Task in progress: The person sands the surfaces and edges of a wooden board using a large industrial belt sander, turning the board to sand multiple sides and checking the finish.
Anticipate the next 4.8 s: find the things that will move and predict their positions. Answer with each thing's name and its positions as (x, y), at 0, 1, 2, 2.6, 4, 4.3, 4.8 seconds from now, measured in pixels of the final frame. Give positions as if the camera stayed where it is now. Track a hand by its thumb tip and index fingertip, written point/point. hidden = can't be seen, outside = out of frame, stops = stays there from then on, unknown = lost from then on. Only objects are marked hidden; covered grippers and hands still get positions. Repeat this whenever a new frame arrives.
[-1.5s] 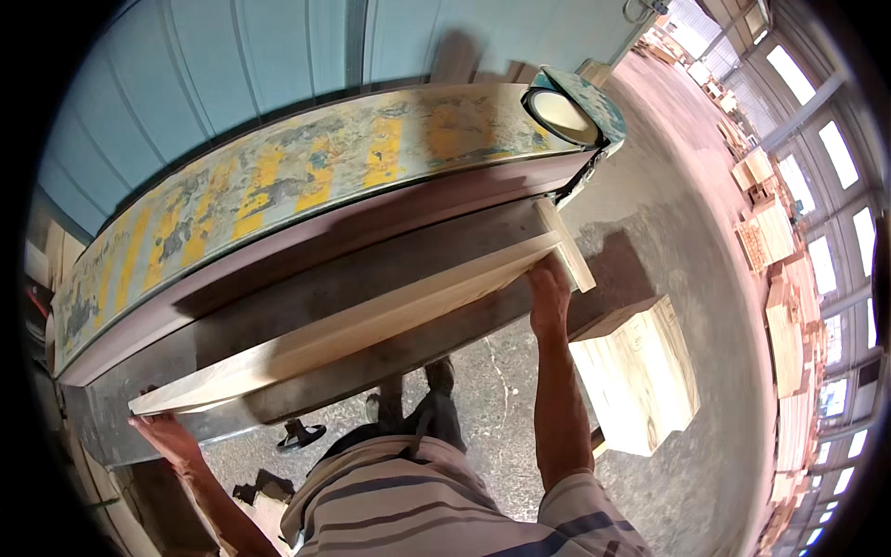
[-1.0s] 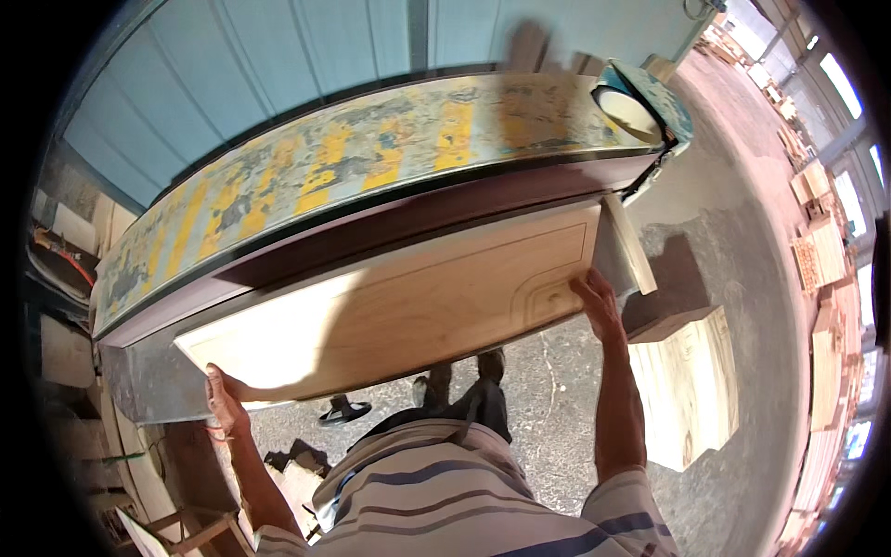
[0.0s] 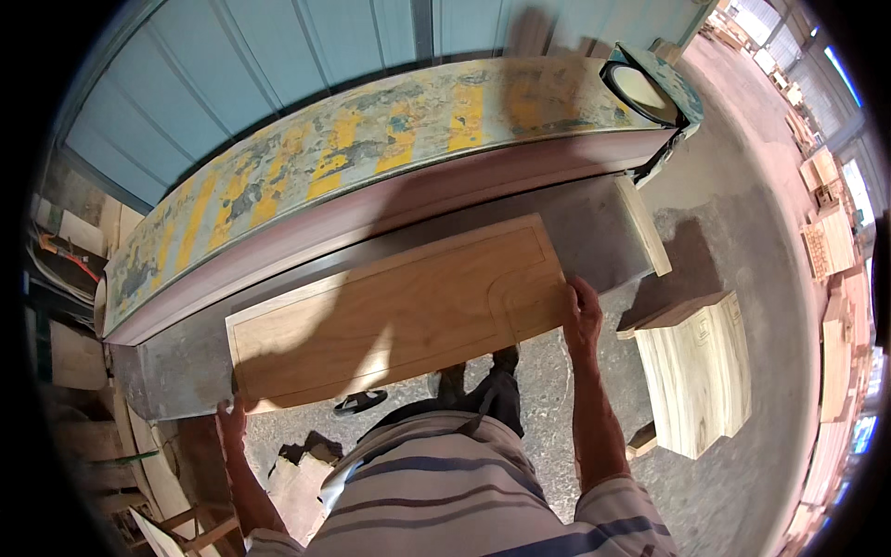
wooden board with carved groove: (404, 316) (370, 294) (441, 280) (445, 279) (442, 271) (467, 257) (457, 307)
left hand: (239, 397)/(228, 401) (222, 374)/(222, 381) (262, 369)/(252, 375) (307, 365)/(286, 368) (274, 357)/(262, 363) (310, 333)/(300, 336) (293, 398)/(290, 397)
right hand: (570, 290)/(572, 281) (504, 265)/(512, 264) (583, 251)/(581, 255) (631, 237)/(624, 234) (588, 238)/(587, 245) (631, 224)/(623, 230) (620, 270)/(616, 272)

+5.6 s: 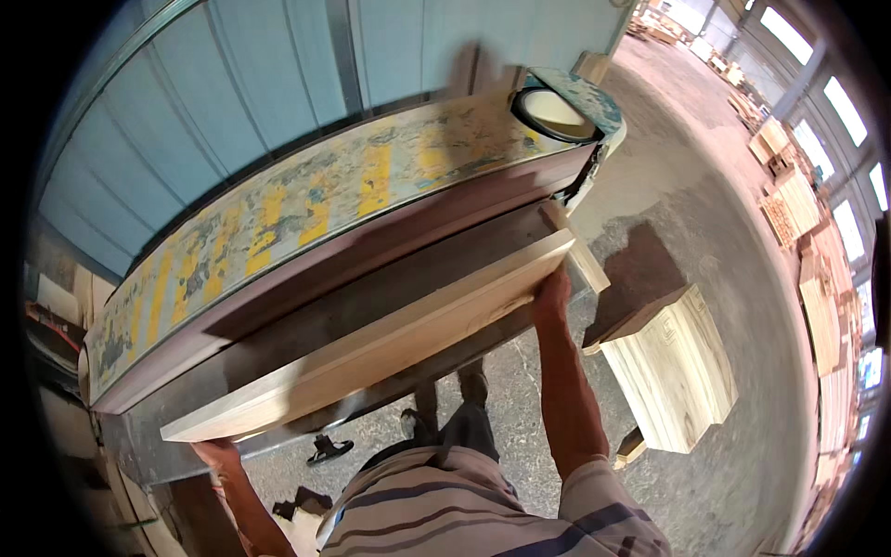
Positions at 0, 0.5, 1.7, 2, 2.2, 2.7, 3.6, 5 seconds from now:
wooden board with carved groove: (383, 345) (386, 342) (327, 375) (336, 366) (343, 367) (402, 395) (384, 344) (353, 340)
left hand: (191, 431)/(199, 418) (191, 419)/(194, 406) (182, 449)/(188, 424) (180, 419)/(184, 418) (177, 421)/(182, 422) (207, 489)/(201, 483) (267, 437)/(256, 444) (232, 426)/(227, 436)
right hand: (563, 255)/(542, 249) (579, 251)/(558, 244) (602, 240)/(584, 231) (593, 239)/(572, 234) (592, 244)/(569, 237) (601, 306)/(582, 297) (553, 283)/(554, 281) (503, 280)/(505, 284)

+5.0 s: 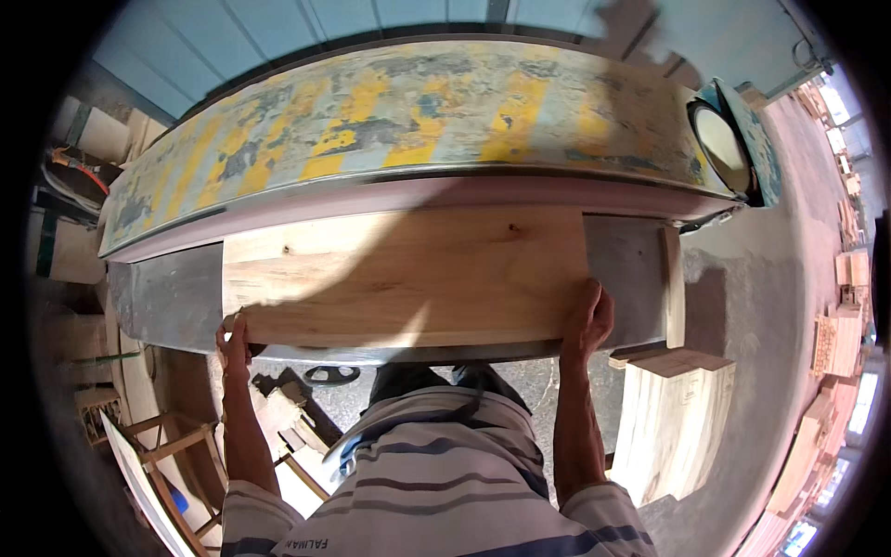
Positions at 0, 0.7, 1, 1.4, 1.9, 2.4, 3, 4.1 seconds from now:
wooden board with carved groove: (406, 276) (436, 274) (415, 280) (400, 280) (424, 277) (447, 276) (434, 270) (413, 277)
left hand: (241, 316)/(234, 320) (283, 322)/(266, 327) (247, 325)/(238, 324) (229, 327)/(224, 329) (258, 325)/(247, 324) (267, 328)/(257, 327) (273, 320)/(262, 322) (253, 323)/(247, 324)
right hand: (596, 285)/(593, 286) (656, 282)/(643, 282) (611, 295)/(605, 287) (590, 294)/(580, 295) (633, 290)/(619, 289) (651, 286)/(637, 286) (650, 280)/(632, 280) (628, 280)/(610, 283)

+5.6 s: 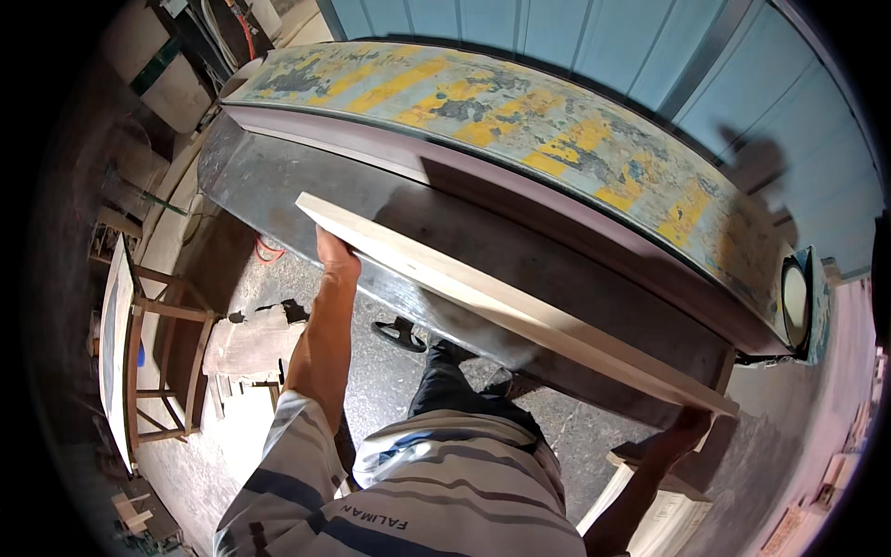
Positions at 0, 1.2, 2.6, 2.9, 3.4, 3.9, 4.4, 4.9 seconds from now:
wooden board with carved groove: (522, 312) (576, 342) (490, 395) (474, 394) (557, 468) (587, 509) (574, 513) (585, 486)
left hand: (318, 213)/(332, 206) (283, 201)/(286, 192) (345, 362)/(370, 343) (327, 335)/(353, 318) (462, 392)/(498, 372) (582, 442)/(583, 420) (591, 440)/(599, 447) (600, 429)/(598, 424)
right hand: (703, 419)/(707, 401) (732, 419)/(722, 390) (617, 489)/(626, 472) (617, 510)/(601, 487) outside/(580, 539) outside outside outside

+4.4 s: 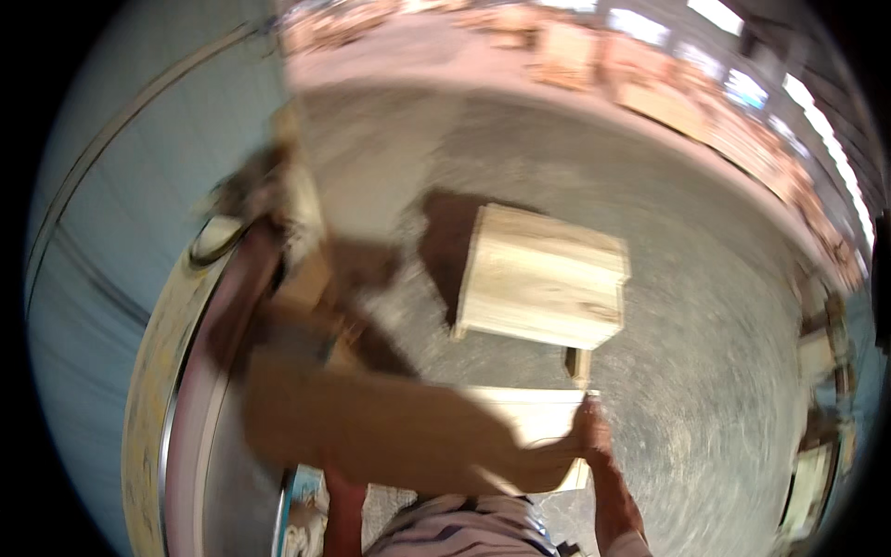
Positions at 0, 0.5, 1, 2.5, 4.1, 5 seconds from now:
wooden board with carved groove: (420, 434) (405, 420) (385, 390) (367, 387) (369, 388) (383, 385)
left hand: (326, 444)/(344, 427) (337, 423)/(347, 416) (352, 400)/(349, 397) (335, 396)/(340, 394) (330, 402)/(337, 395) (318, 397)/(333, 392)
right hand: (591, 414)/(586, 404) (581, 420)/(582, 399) (549, 384)/(539, 376) (526, 381)/(507, 378) (520, 391)/(510, 387) (507, 392)/(494, 382)

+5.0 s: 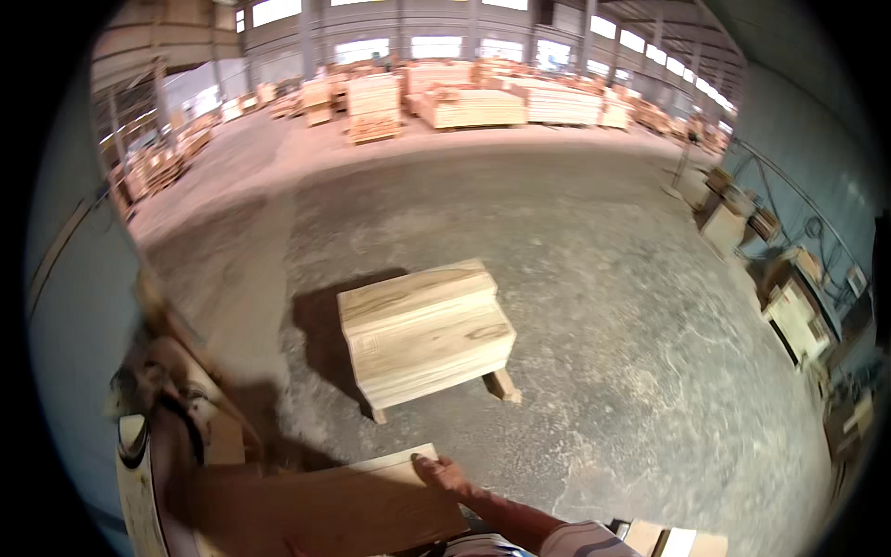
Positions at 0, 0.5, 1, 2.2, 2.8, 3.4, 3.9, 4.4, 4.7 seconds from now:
wooden board with carved groove: (327, 508) (376, 510) (292, 484) (384, 497) (336, 470) (308, 474) (350, 513) (366, 525) (363, 515)
left hand: (286, 544)/(296, 533) (331, 554)/(312, 545) (288, 534)/(266, 523) (375, 540)/(361, 527) (333, 531)/(314, 511) (269, 522)/(268, 508) (287, 544)/(294, 527) (316, 556)/(322, 543) (321, 545)/(325, 536)
right hand: (434, 456)/(417, 455) (474, 454)/(471, 460) (447, 445)/(449, 444) (438, 437)/(424, 431) (411, 421)/(399, 396) (490, 448)/(480, 445) (498, 452)/(489, 439) (507, 430)/(493, 436) (496, 426)/(485, 428)

